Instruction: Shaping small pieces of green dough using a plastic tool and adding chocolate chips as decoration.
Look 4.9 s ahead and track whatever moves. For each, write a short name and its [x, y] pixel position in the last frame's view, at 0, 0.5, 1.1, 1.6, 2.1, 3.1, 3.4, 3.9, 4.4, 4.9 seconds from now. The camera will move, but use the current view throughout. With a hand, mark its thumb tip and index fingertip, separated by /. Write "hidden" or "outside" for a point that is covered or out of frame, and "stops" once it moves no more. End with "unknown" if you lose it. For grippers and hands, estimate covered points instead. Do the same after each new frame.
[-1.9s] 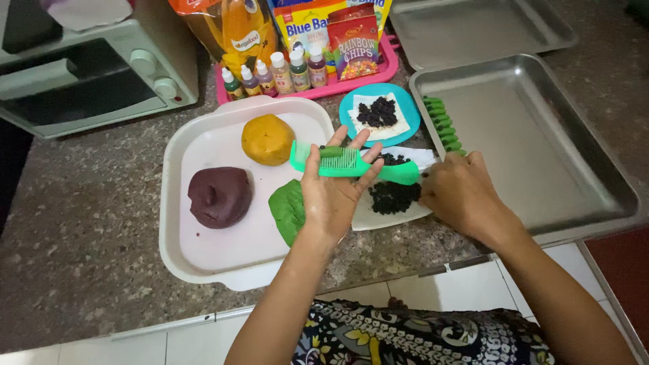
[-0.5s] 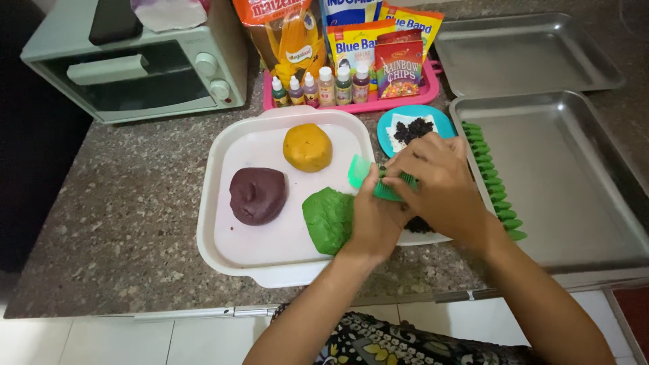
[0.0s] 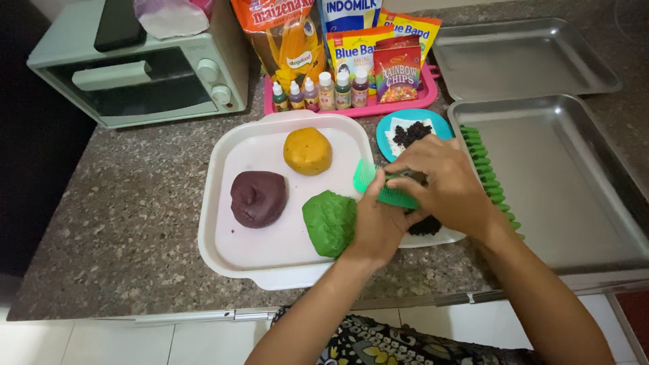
green plastic comb: [398, 195] [398, 192] [407, 192] [458, 204] [447, 209] [423, 194] [417, 191] [393, 175] [326, 168] [326, 173]
small green dough piece: [404, 176] [406, 176] [406, 175] [478, 177] [534, 243] [520, 250] stops
left hand: [376, 166]/[409, 161] [369, 161]/[408, 156] [375, 162]/[408, 162] [421, 165]/[469, 169] [414, 174]/[454, 176] [383, 162]/[427, 161] [376, 159]/[420, 158] [353, 150]/[390, 141] [277, 156]/[313, 135] [277, 160]/[312, 142]
right hand: [388, 183]/[388, 175] [390, 178]/[387, 167] [400, 181]/[400, 169] [467, 185]/[467, 171] [547, 247]/[544, 246] [528, 257]/[532, 255] [529, 253]/[532, 253] [561, 213]/[550, 211] [382, 220]/[379, 218] [351, 217]/[351, 203]

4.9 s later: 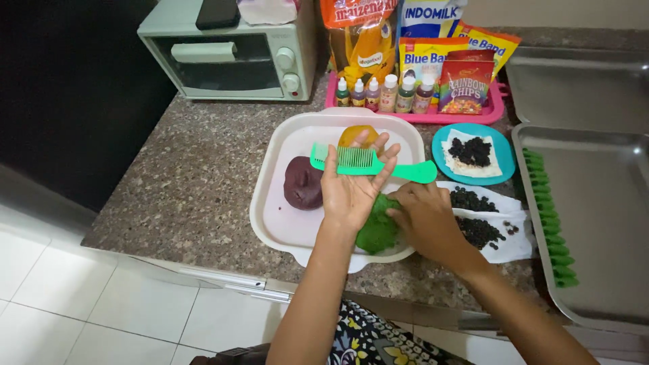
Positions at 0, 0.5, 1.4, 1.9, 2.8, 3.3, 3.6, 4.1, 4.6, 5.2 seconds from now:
green plastic comb: [373, 165] [371, 165] [364, 162] [360, 161] [356, 160] [355, 160] [356, 160] [366, 160] [355, 159] [353, 161]
left hand: [330, 145]/[366, 134] [327, 147]/[363, 135] [318, 146]/[352, 130] [315, 146]/[348, 130] [309, 147]/[342, 130] [311, 147]/[343, 130] [311, 147]/[344, 130] [328, 147]/[358, 131] [314, 148]/[341, 129] [313, 149]/[339, 131]
right hand: [388, 213]/[389, 200] [390, 207]/[394, 200] [389, 192]/[389, 191] [379, 194]/[380, 194] [381, 210]/[383, 209] [377, 211]/[382, 208] [386, 202]/[388, 198] [357, 181]/[349, 178] [374, 189]/[376, 187] [383, 186]/[387, 191]

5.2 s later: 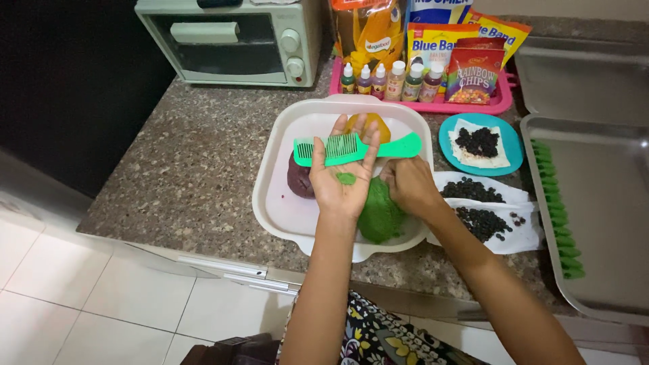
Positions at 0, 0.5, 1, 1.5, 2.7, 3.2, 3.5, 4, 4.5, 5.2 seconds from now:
green plastic comb: [357, 150] [357, 148] [353, 149] [374, 150] [386, 159] [383, 161] [387, 163] [367, 155] [375, 155] [381, 160]
small green dough piece: [346, 178] [345, 178] [342, 178] [357, 184] [370, 190] [367, 197] [364, 194] [358, 190] [364, 193] [367, 197]
left hand: [316, 138]/[344, 119] [314, 137]/[341, 117] [312, 137]/[339, 117] [333, 133]/[362, 115] [352, 139]/[391, 127] [352, 138]/[385, 126] [359, 147]/[390, 130] [331, 143]/[353, 123] [343, 146]/[369, 128] [351, 144]/[383, 129]
right hand: [385, 177]/[389, 182] [395, 179]/[392, 178] [381, 191]/[387, 197] [396, 181]/[388, 175] [375, 191]/[371, 181] [365, 194]/[360, 191] [367, 200]/[368, 200] [371, 202]/[383, 191] [373, 194]/[369, 185] [366, 194]/[362, 188]

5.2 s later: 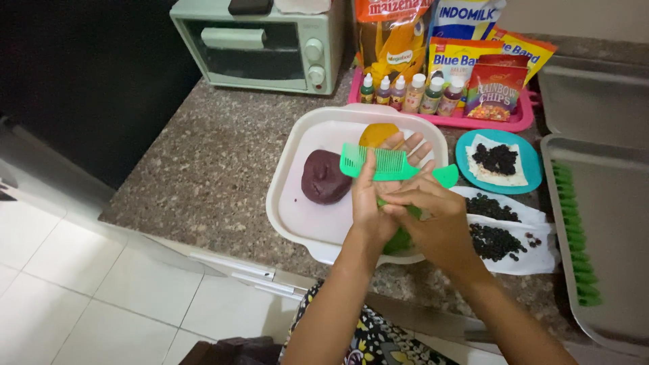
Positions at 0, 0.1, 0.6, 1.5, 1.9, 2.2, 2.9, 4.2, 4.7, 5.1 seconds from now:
green plastic comb: [398, 167] [396, 169] [401, 169] [415, 170] [399, 164] [394, 164] [363, 152] [398, 165] [397, 166] [370, 157]
small green dough piece: [381, 203] [386, 197] [383, 201] hidden hidden [383, 189] [351, 179] [380, 192] [374, 195] [355, 186]
left hand: [368, 150]/[401, 138] [368, 153]/[400, 139] [368, 150]/[399, 137] [369, 135]/[404, 126] [355, 142]/[384, 119] [347, 144]/[397, 133] [326, 139]/[347, 120] [365, 147]/[392, 130] [363, 149]/[389, 134] [335, 141]/[356, 125]
right hand: [380, 200]/[377, 193] [385, 198]/[383, 192] [381, 207]/[378, 193] [323, 215]/[315, 136] [379, 147]/[372, 95] [393, 132]/[382, 86] [394, 194]/[393, 187] [390, 189]/[383, 184] [377, 199]/[378, 198] [415, 183]/[409, 180]

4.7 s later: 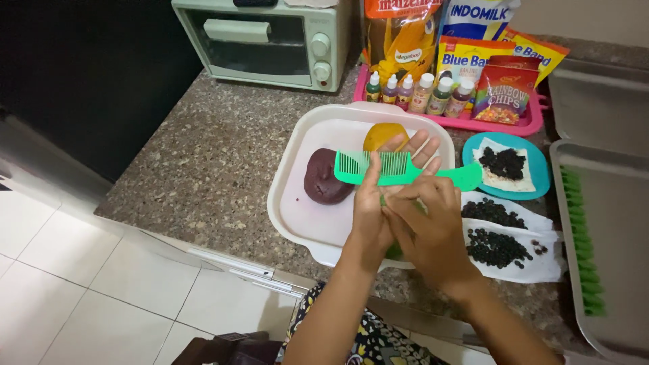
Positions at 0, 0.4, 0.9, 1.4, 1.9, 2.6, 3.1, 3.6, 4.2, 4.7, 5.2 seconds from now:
green plastic comb: [408, 172] [380, 161] [372, 156] [376, 157] [386, 157] [400, 169] [413, 172] [433, 181] [433, 179] [417, 175] [421, 175]
small green dough piece: [383, 201] [363, 191] [358, 186] [363, 185] [369, 187] [383, 195] [404, 205] hidden hidden [415, 203] [408, 203]
left hand: [373, 153]/[401, 138] [344, 143]/[366, 127] [337, 141]/[357, 124] [342, 142]/[363, 126] [349, 142]/[372, 124] [369, 150]/[394, 137] [393, 151]/[419, 148] [390, 157]/[435, 134] [387, 152]/[420, 135] [379, 155]/[419, 136] [373, 154]/[402, 124]
right hand: [386, 205]/[387, 205] [427, 191]/[420, 188] [395, 187]/[391, 186] [401, 183]/[398, 182] [422, 193]/[420, 190] [387, 201]/[385, 191] [423, 162]/[408, 140] [408, 160]/[403, 99] [400, 157]/[406, 103] [405, 136]/[412, 87] [386, 157]/[396, 100]

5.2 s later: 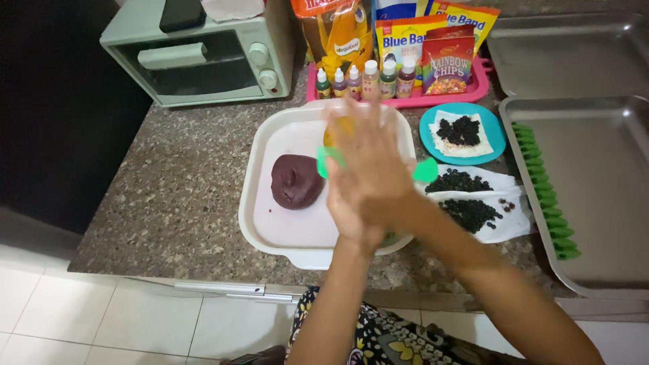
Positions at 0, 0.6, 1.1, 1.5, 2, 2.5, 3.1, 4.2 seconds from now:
green plastic comb: [377, 166] [372, 169] [373, 172] [368, 174] [385, 176] [375, 176] [384, 174] [393, 182]
small green dough piece: [373, 196] [368, 197] hidden hidden hidden [373, 168] hidden [390, 173]
left hand: [326, 157]/[348, 120] [324, 169]/[361, 143] [320, 156]/[368, 131] [336, 164]/[390, 141] [369, 162]/[403, 147] [348, 160]/[367, 130] [354, 163]/[395, 145] [369, 162]/[395, 139]
right hand: [338, 157]/[334, 99] [371, 120]/[359, 81] [347, 167]/[347, 119] [371, 126]/[370, 79] [381, 98]/[384, 61] [369, 177]/[367, 158] [366, 136]/[355, 123] [401, 167]/[404, 138]

